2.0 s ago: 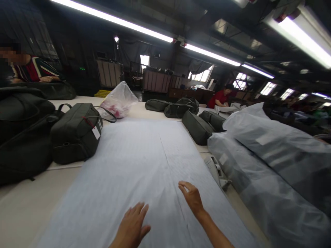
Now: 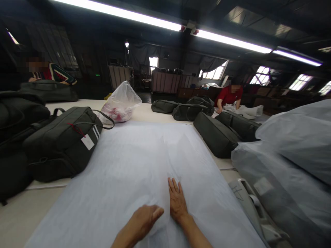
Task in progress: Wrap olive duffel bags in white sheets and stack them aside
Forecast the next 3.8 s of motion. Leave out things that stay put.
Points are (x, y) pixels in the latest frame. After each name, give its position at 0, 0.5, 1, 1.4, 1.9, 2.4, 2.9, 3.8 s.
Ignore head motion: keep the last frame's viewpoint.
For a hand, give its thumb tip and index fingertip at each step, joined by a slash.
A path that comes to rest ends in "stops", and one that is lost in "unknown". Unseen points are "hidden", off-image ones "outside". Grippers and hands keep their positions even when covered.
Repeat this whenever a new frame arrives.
white translucent wrapping sheet: (147, 186) (148, 174) (148, 172) (147, 171) (147, 172) (147, 170) stops
left hand: (160, 209)/(160, 207) (153, 192)/(154, 177) (147, 188)/(152, 179) (138, 193)/(139, 181) (152, 191)/(154, 182) (153, 189)/(153, 171) (151, 173)/(151, 164) (150, 166)/(147, 157)
right hand: (168, 195)/(165, 182) (168, 174)/(166, 170) (168, 162)/(167, 160) (161, 160)/(162, 157) (164, 164)/(162, 157) (163, 166)/(160, 159) (160, 165)/(158, 158) (164, 163)/(160, 158)

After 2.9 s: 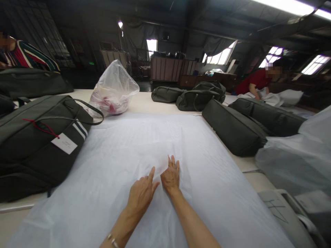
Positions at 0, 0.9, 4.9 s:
white translucent wrapping sheet: (147, 180) (148, 179) (146, 199)
left hand: (154, 183)/(154, 170) (152, 171)/(147, 160) (159, 168)/(153, 157)
right hand: (164, 169)/(162, 159) (169, 166)/(164, 160) (251, 208)/(259, 218)

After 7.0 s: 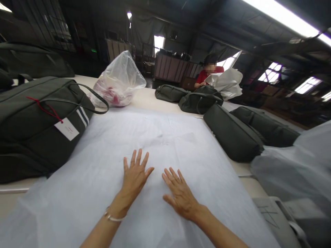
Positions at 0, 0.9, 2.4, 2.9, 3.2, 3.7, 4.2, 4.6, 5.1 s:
white translucent wrapping sheet: (145, 189) (145, 203) outside outside outside outside outside outside outside
left hand: (149, 168)/(147, 154) (140, 162)/(138, 149) outside unknown
right hand: (164, 196)/(161, 175) (165, 166)/(166, 154) outside outside outside outside outside outside outside

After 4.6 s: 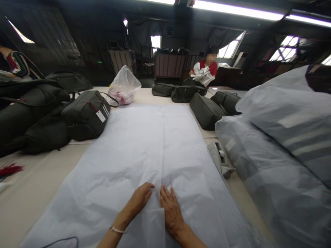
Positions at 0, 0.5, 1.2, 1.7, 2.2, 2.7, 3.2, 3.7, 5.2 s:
white translucent wrapping sheet: (145, 176) (145, 174) (146, 176) (146, 176) (146, 176) (146, 176) (146, 176) (146, 176) (133, 179)
left hand: (150, 191)/(155, 187) (152, 207)/(159, 187) (152, 207)/(159, 185) (155, 210)/(161, 186) (156, 212)/(161, 186) (159, 211)/(161, 185) (159, 212)/(162, 186) (161, 212)/(162, 185) (152, 218)/(151, 221)
right hand: (163, 205)/(157, 191) (189, 197)/(184, 189) (230, 164)/(229, 165) (233, 165)/(234, 166) unknown

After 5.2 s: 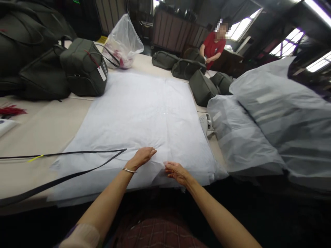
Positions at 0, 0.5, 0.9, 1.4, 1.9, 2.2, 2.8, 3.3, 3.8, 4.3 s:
left hand: (156, 151)/(154, 154) (157, 162)/(155, 155) (156, 168)/(157, 153) (155, 165)/(156, 153) (155, 167)/(155, 152) (156, 168)/(155, 152) unknown
right hand: (165, 164)/(165, 165) (163, 171)/(165, 164) (178, 178)/(179, 174) (220, 149)/(218, 149) unknown

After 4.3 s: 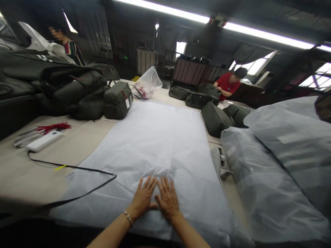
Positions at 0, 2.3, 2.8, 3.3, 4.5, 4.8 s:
olive duffel bag with white stripes and hang tag: (118, 100) hidden hidden (136, 101) (151, 132) (155, 131)

